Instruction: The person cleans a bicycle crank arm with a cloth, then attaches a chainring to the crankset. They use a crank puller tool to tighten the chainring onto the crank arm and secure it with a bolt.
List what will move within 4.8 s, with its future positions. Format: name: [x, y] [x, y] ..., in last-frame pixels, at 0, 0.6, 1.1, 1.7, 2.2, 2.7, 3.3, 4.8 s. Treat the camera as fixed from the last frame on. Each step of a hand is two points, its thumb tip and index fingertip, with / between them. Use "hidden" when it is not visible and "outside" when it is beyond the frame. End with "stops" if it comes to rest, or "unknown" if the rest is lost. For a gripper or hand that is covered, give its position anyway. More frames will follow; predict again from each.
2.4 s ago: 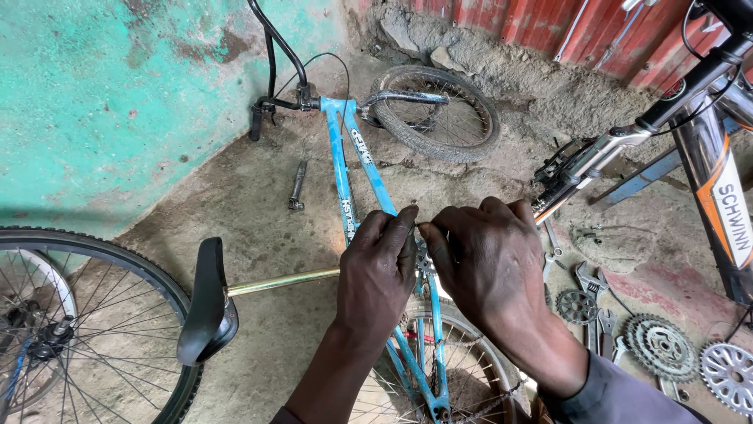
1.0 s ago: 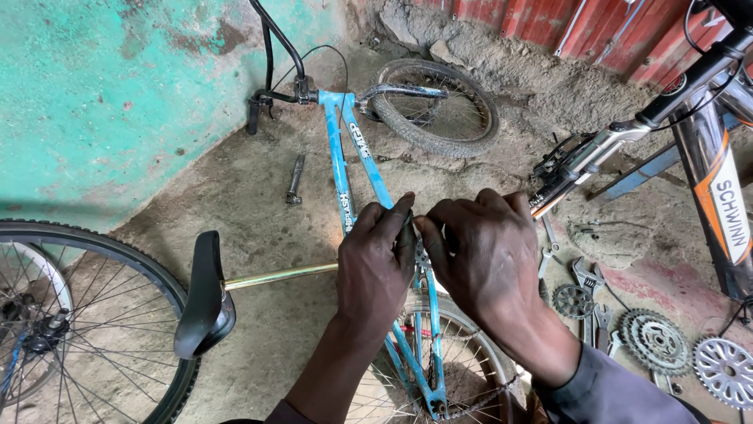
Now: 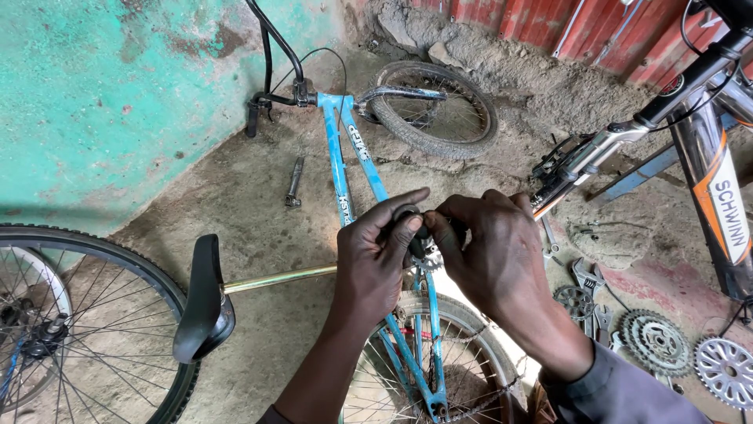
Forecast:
small dark round spacer: [408, 220] [409, 217] [408, 218] [410, 215] [413, 216] [414, 217] [423, 230] hidden
left hand: [420, 225]/[426, 196] [403, 210]/[428, 207] [405, 207]/[427, 203] [411, 212]/[430, 212] [419, 220]/[436, 209] [421, 220]/[438, 205] [427, 239]/[430, 231] [625, 423]/outside
right hand: [430, 220]/[446, 244] [428, 219]/[440, 223] [426, 225]/[438, 227] [434, 214]/[443, 218] [436, 213]/[446, 217] [432, 217]/[443, 221] [486, 195]/[503, 192] outside

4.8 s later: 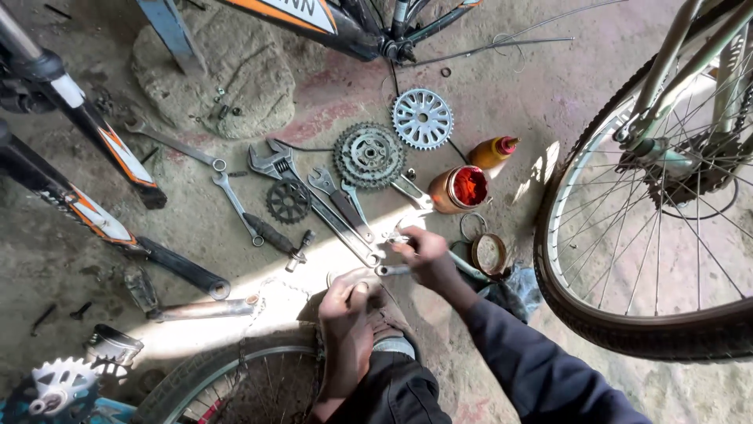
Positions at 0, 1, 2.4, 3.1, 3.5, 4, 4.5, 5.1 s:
stained light blue cloth: [404, 233] [251, 158] outside outside outside outside outside outside
left hand: [366, 287]/[375, 274] outside unknown
right hand: [401, 247]/[400, 234] [242, 240]/[190, 162] unknown

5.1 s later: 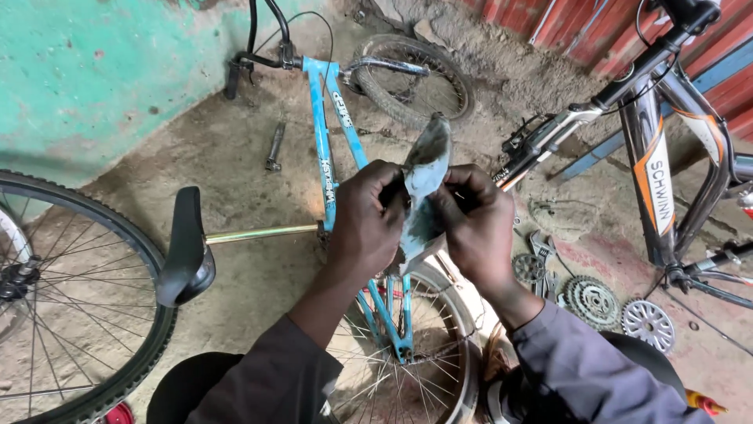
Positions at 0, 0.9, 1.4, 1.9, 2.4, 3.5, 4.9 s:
small dark round spacer: hidden [395, 206] [368, 207] [364, 212] [370, 210] [411, 202] [423, 198]
stained light blue cloth: [425, 194] [494, 240] [546, 325] stops
dark grey chainring: hidden [400, 213] [400, 213] [400, 227] [403, 211] [415, 189] [425, 183]
left hand: [404, 190]/[411, 192] [399, 209]/[406, 199] [370, 210]/[374, 208] [367, 212]/[372, 211] [369, 210]/[375, 207] [407, 208]/[410, 197] [402, 201]/[403, 191]
right hand: [426, 190]/[431, 184] [512, 208]/[513, 190] [523, 258]/[530, 255] [416, 229]/[416, 233] [417, 222]/[418, 225] [430, 212]/[431, 216] [442, 206]/[443, 204]

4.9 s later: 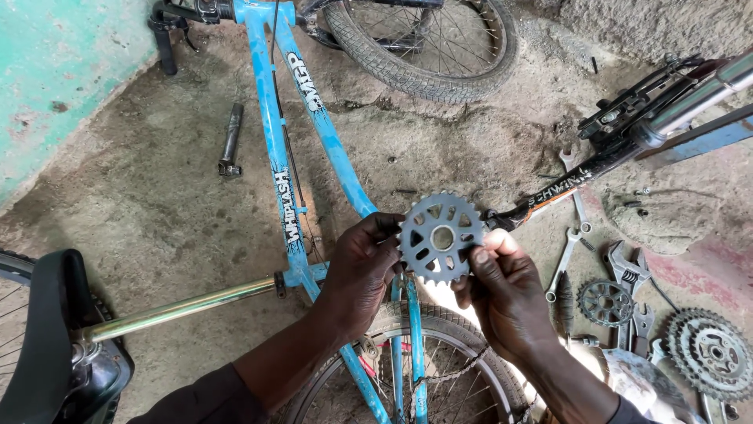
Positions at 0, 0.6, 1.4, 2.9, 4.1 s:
small dark round spacer: [442, 238] [432, 247] [428, 250] [450, 303] [354, 296]
dark grey chainring: [442, 238] [434, 247] [431, 250] [446, 299] [346, 297]
left hand: [406, 246]/[408, 225] [414, 258]/[420, 247] [410, 257]/[418, 249] [430, 298]/[410, 273] [348, 298]/[354, 300]
right hand: [477, 256]/[478, 252] [466, 262]/[467, 263] [464, 266]/[463, 263] [461, 324]/[454, 312] [411, 257]/[420, 242]

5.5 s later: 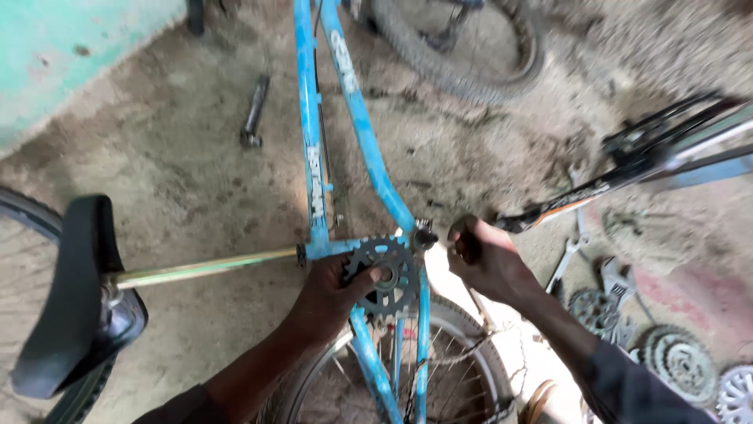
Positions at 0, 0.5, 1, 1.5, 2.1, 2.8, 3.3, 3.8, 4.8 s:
small dark round spacer: [385, 276] [501, 408] hidden hidden hidden outside [487, 411] hidden hidden
dark grey chainring: [382, 276] [484, 406] hidden hidden hidden outside outside outside outside
small metal ring washer: [455, 244] outside hidden hidden outside [556, 394] [516, 391] [532, 409] hidden
left hand: [379, 272]/[378, 287] [475, 412]/outside unknown

